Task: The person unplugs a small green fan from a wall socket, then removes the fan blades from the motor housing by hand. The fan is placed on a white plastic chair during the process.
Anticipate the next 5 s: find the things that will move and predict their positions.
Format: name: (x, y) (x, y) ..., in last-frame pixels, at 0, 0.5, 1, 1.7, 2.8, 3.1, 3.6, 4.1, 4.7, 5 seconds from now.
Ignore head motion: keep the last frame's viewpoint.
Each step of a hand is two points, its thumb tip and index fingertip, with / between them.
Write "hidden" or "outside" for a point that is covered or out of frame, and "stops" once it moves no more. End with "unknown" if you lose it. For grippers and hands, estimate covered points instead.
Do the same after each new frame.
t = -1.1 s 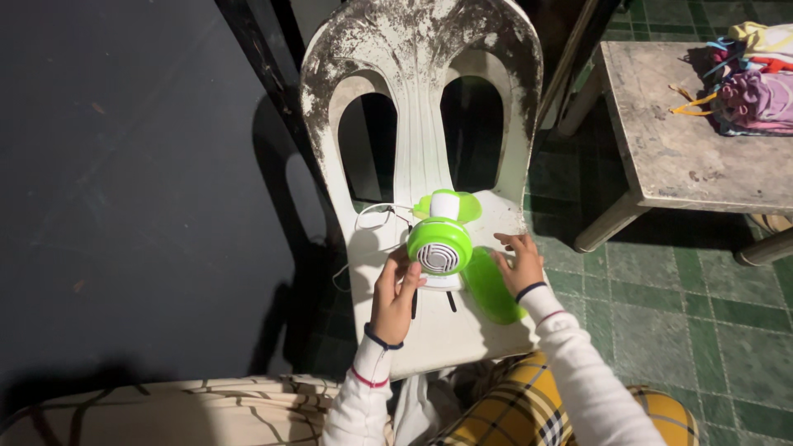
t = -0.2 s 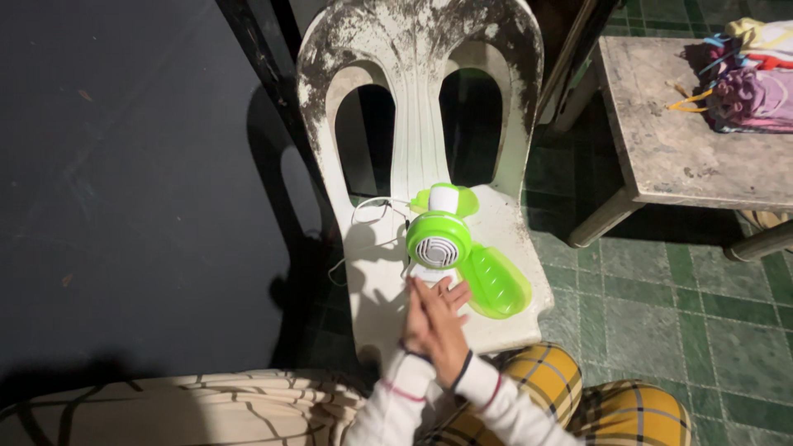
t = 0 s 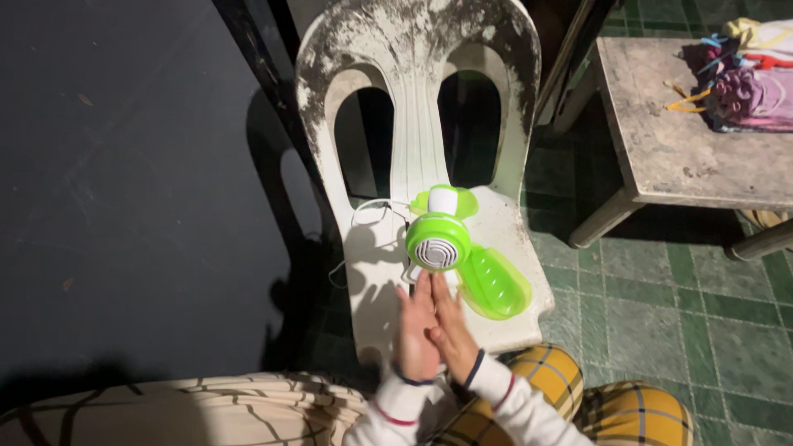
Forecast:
small green and white fan body: (439, 235) (439, 235) (439, 235) (442, 239) (419, 238) (396, 237) (380, 241) (376, 245) (394, 243) (394, 243)
left hand: (397, 297)/(425, 275) (382, 283)/(381, 245) (410, 266)/(392, 227) (468, 264)/(432, 217) (434, 255)/(380, 220) (390, 254)/(352, 223) (370, 259)/(335, 232) (379, 265)/(341, 233) (399, 261)/(352, 230) (407, 262)/(355, 232)
right hand: (426, 327)/(432, 276) (502, 270)/(493, 246) (503, 240)/(483, 199) (497, 229)/(447, 194) (464, 269)/(477, 215) (402, 296)/(402, 236) (399, 276)/(431, 213) (380, 302)/(373, 226) (438, 212)/(429, 197) (410, 281)/(424, 233)

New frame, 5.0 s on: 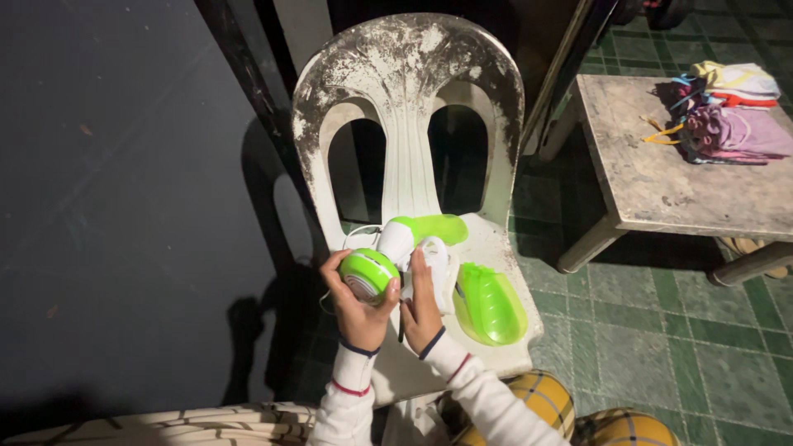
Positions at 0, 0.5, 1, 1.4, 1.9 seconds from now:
small green and white fan body: (388, 263) (391, 263) (398, 261) (416, 261) (426, 259)
left hand: (400, 281)/(349, 252) (407, 282)/(355, 254) (424, 279)/(368, 249) (435, 298)/(393, 243) (486, 312)/(482, 280)
right hand: (404, 301)/(418, 253) (401, 297)/(423, 249) (429, 295)/(439, 255) (417, 292)/(422, 249) (453, 293)/(459, 258)

